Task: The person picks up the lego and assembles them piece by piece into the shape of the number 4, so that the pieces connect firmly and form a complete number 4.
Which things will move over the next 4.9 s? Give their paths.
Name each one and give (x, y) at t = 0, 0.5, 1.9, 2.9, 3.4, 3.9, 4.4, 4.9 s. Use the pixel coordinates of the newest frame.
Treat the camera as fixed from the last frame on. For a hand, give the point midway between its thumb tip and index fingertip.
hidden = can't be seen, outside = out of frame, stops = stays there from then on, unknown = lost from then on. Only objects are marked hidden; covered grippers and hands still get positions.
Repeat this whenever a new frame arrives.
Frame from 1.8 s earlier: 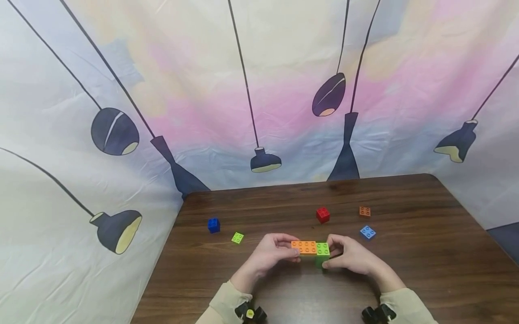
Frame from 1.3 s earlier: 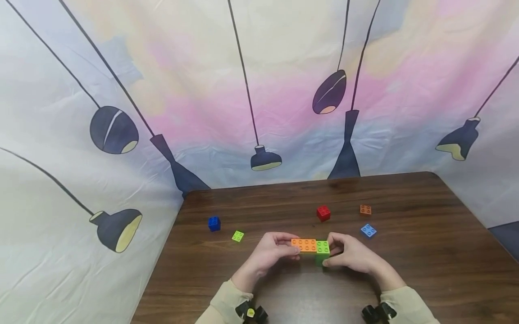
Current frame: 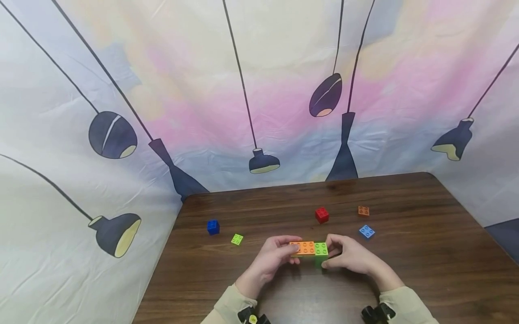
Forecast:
flat lime green lego plate: (237, 239) (237, 239) (236, 240) (237, 240) (240, 239) (240, 238) (240, 239) (254, 229)
left hand: (296, 246) (289, 244) (229, 240) (232, 243) (234, 241) (234, 241) (234, 242) (247, 230)

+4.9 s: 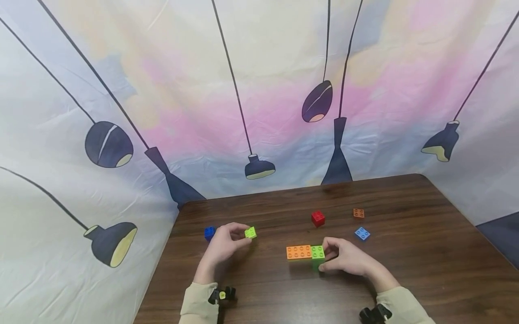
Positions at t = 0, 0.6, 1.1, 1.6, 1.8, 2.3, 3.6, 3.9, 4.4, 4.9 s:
flat lime green lego plate: (251, 233) (304, 241) (318, 249) stops
left hand: (244, 236) (298, 244) (313, 253) stops

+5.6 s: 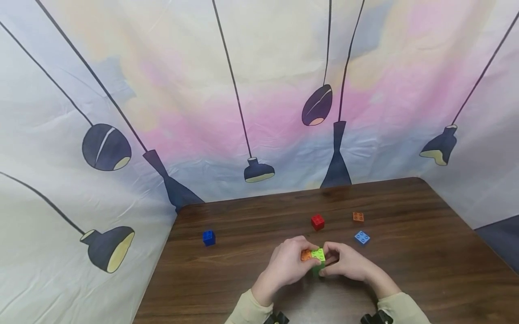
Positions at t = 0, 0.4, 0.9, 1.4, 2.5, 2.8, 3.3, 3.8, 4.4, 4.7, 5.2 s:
dark blue lego brick: (209, 238) (209, 238) (209, 238) (209, 238) (209, 238) (209, 238) (208, 238) (210, 238) (214, 232) (232, 222) (272, 235)
left hand: (315, 258) (313, 257) (293, 250) (237, 230) (202, 233) (200, 235) (200, 237) (201, 238) (205, 229) (225, 223) (265, 235)

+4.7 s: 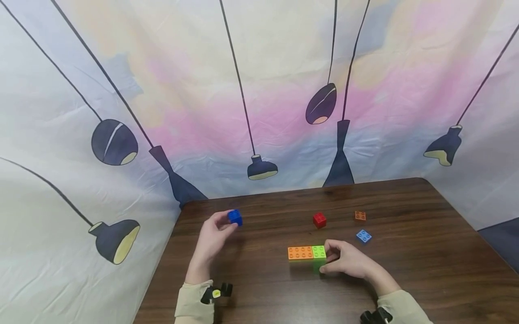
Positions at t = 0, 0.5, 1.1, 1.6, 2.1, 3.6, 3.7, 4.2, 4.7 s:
dark blue lego brick: (235, 218) (274, 231) (289, 243) (293, 247) stops
left hand: (228, 219) (267, 231) (282, 245) (287, 250) stops

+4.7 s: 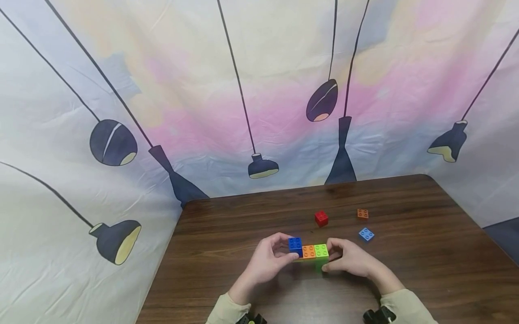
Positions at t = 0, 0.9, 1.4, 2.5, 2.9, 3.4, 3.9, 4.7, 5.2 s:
right hand: (319, 264) (319, 263) (319, 263) (319, 249) (317, 252) (315, 246) (315, 253) stops

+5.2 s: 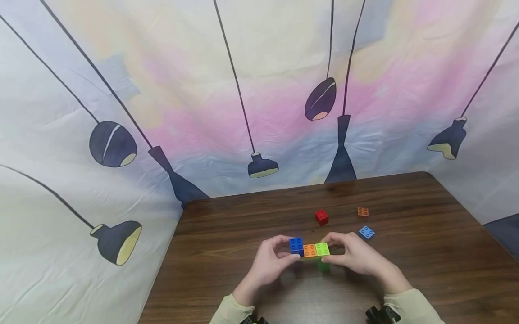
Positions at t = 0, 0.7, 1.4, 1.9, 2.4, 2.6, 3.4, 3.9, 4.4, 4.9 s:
left hand: (293, 251) (293, 251) (294, 250) (294, 251) (285, 223) (293, 217) (311, 214) stops

